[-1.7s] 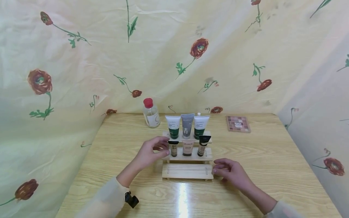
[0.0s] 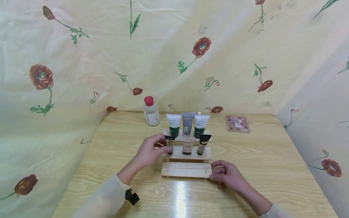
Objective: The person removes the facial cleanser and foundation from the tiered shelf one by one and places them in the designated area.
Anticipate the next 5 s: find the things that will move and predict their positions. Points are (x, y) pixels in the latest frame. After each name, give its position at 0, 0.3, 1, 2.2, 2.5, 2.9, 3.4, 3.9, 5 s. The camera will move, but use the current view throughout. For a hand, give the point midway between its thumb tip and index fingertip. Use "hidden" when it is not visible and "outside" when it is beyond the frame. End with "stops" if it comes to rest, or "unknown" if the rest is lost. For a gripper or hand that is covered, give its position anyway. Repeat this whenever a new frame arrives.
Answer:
small tan foundation tube with black cap: (170, 145) (159, 142) (144, 141) (148, 146) stops
pink BB cream tube: (188, 146) (188, 146) (188, 146) (188, 146) (188, 146) (188, 146) (188, 146) (188, 147) (151, 140)
left hand: (176, 145) (165, 142) (149, 139) (154, 142) (153, 140) (163, 137) (185, 143) (192, 146) (156, 136)

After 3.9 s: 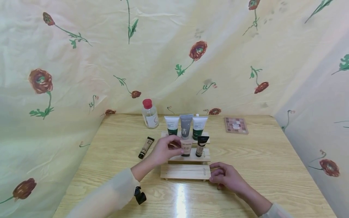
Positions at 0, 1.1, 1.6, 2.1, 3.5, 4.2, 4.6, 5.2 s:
pink BB cream tube: (186, 148) (150, 142) (134, 143) (136, 145) (136, 151) stops
left hand: (190, 147) (154, 138) (139, 138) (140, 140) (152, 130) (200, 144) (206, 145) (208, 146)

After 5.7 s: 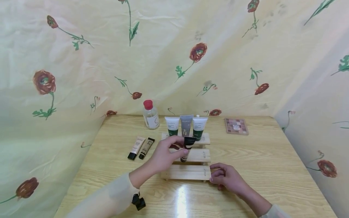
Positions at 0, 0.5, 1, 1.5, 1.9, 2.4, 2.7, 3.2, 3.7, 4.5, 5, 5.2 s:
black and beige foundation tube: (187, 149) (145, 142) (124, 142) (124, 147) stops
white and green cleanser tube: (173, 128) (173, 128) (173, 128) (173, 128) (173, 128) (173, 128) (173, 128) (173, 128) (173, 128) (173, 129) (164, 131) (156, 137)
left hand: (193, 147) (151, 136) (130, 135) (129, 140) (130, 141) (131, 142) (133, 134) (161, 127) (175, 128) (177, 127) (168, 128) (159, 134)

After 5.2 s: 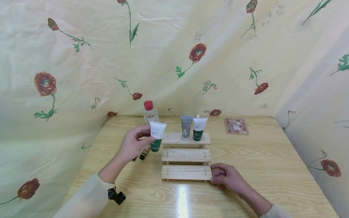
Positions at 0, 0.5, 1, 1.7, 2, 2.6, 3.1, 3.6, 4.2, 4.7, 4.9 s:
white and green cleanser tube: (156, 137) (142, 165) (139, 173) (137, 177) (138, 178) (137, 181) stops
left hand: (160, 134) (145, 159) (143, 168) (142, 172) (141, 173) (143, 159) (173, 133) (189, 126) (191, 126) (190, 124) (185, 124)

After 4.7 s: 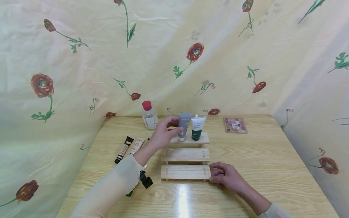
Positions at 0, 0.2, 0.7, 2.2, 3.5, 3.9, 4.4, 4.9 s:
gray cleanser tube: (184, 127) (179, 127) (154, 138) (120, 178) stops
left hand: (188, 124) (183, 123) (157, 133) (124, 171) (128, 164) (152, 139) (188, 125) (199, 126)

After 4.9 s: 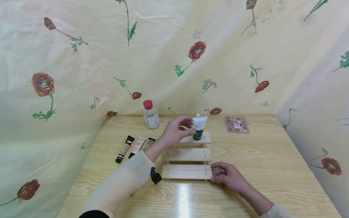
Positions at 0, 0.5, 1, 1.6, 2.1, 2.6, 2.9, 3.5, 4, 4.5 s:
white and green cleanser tube: (199, 128) (199, 128) (199, 128) (180, 128) (144, 140) (116, 157) (106, 169) (105, 182) stops
left hand: (200, 126) (203, 127) (203, 126) (184, 123) (148, 134) (119, 150) (109, 161) (109, 174) stops

